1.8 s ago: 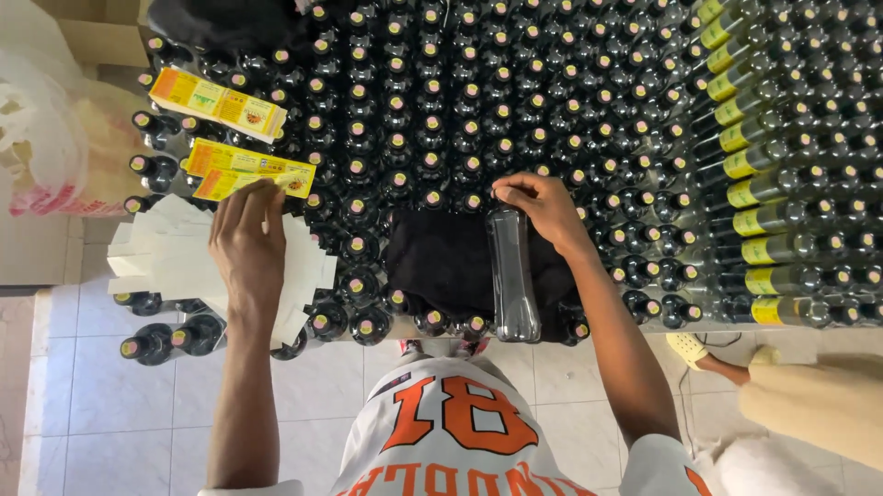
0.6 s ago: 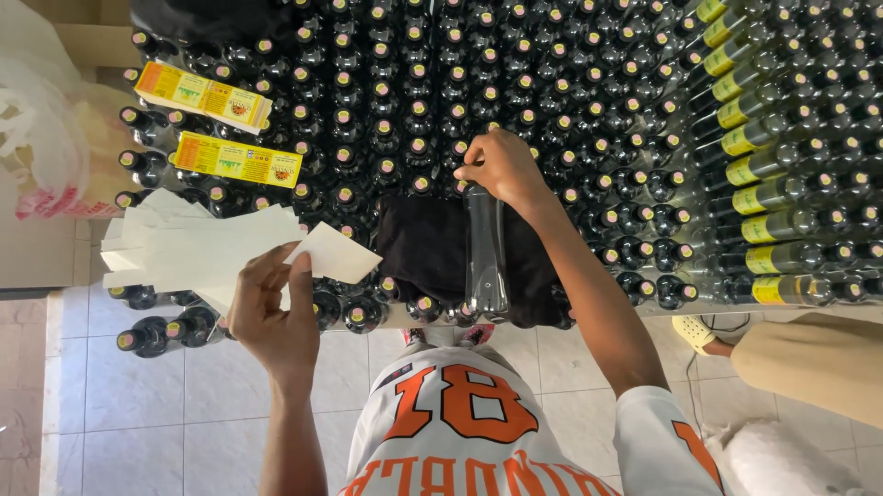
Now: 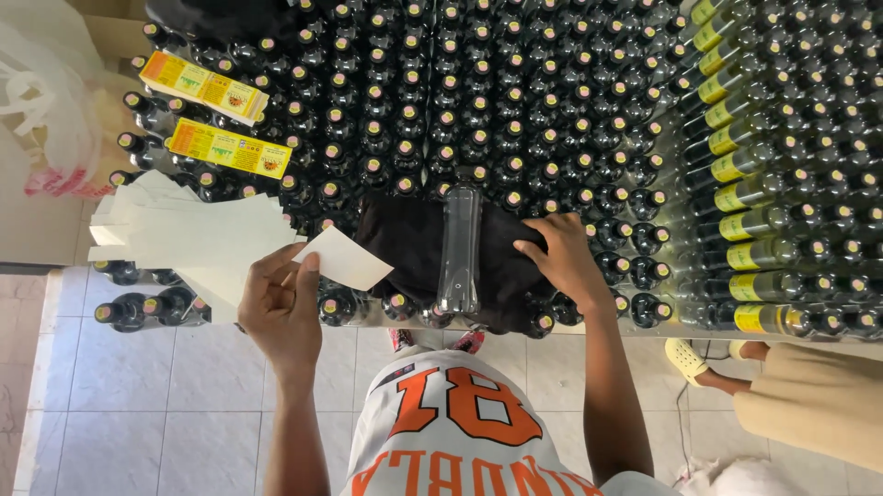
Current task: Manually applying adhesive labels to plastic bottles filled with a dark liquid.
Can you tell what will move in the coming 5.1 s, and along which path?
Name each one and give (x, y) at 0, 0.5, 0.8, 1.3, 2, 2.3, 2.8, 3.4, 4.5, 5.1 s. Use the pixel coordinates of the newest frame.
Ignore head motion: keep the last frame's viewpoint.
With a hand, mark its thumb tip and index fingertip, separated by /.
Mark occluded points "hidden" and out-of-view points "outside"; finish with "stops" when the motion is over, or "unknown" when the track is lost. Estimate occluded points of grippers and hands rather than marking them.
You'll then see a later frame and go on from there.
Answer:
yellow adhesive label: (345, 259) (375, 295) (364, 309) (327, 280) (403, 286) (465, 289) (519, 344) (493, 282) (500, 303) (495, 273)
white backing paper strip: hidden hidden hidden hidden hidden hidden hidden (488, 284) hidden (210, 246)
black cloth: (430, 256) (424, 254) (417, 252) (414, 248) (439, 244) stops
left hand: (311, 257)/(299, 249) (344, 294)/(334, 287) (331, 307)/(321, 296) (293, 270)/(289, 257) (373, 266)/(373, 249) (450, 287)/(447, 271) (501, 319)/(505, 303) (459, 255)/(456, 236) (458, 311)/(488, 280) (123, 234)/(126, 214)
right hand: (518, 243)/(525, 225) (488, 270)/(486, 248) (469, 276)/(470, 263) (445, 279)/(435, 268) (559, 282)/(554, 263) (453, 291)/(476, 263) (527, 316)/(519, 292) (540, 343)/(533, 337) (473, 320)/(466, 306) (542, 292)/(538, 284)

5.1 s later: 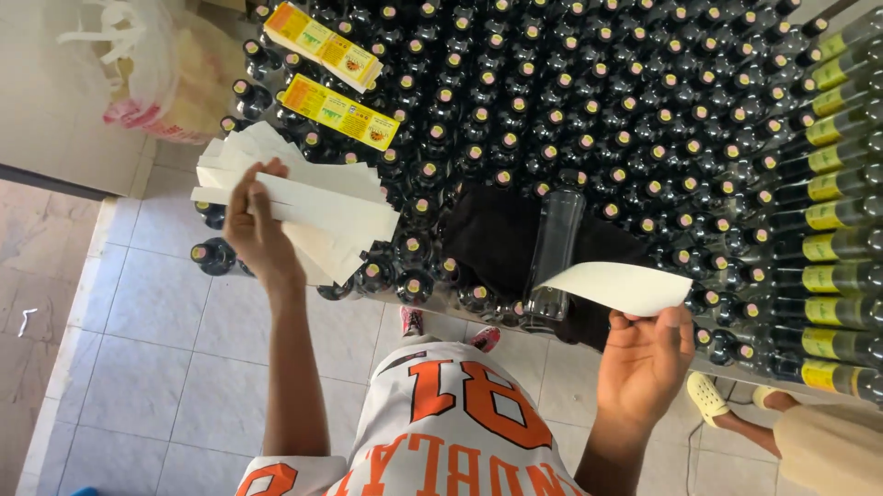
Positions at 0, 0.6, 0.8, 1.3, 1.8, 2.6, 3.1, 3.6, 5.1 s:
yellow adhesive label: (617, 287) (578, 309) (536, 276) (559, 294) (573, 268) (576, 246) (571, 239) stops
left hand: (258, 183)/(262, 164) (548, 343)/(557, 301) (506, 279)/(504, 269) (527, 286)/(521, 276) (544, 261)/(538, 234) (545, 242)/(540, 237) (539, 237)/(535, 222) (538, 236)/(535, 218) (562, 223)/(539, 215)
right hand: (671, 315)/(664, 306) (567, 343)/(566, 319) (580, 330)/(572, 311) (592, 318)/(582, 307) (592, 266)/(591, 264) (594, 249)/(601, 252) (590, 236)/(594, 243) (587, 235)/(591, 241) (571, 250)/(587, 245)

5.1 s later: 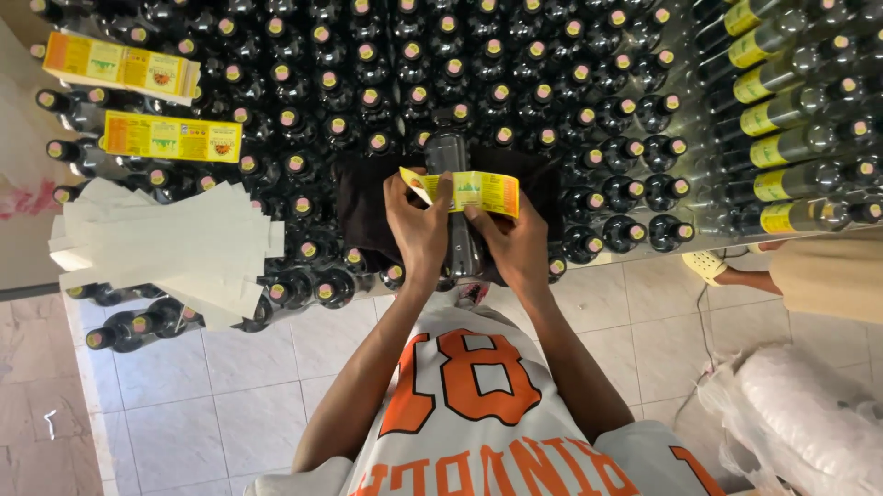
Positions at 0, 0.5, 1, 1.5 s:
plastic bottle of dark liquid: (454, 214) (458, 207) (529, 188) (587, 223)
yellow adhesive label: (462, 192) (447, 193) (514, 225) (561, 274)
left hand: (450, 180)/(427, 177) (437, 187)/(417, 188) (507, 220)/(472, 165) unknown
right hand: (464, 207)/(486, 192) (472, 233)/(486, 194) (524, 313)/(500, 221) (547, 320)/(576, 249)

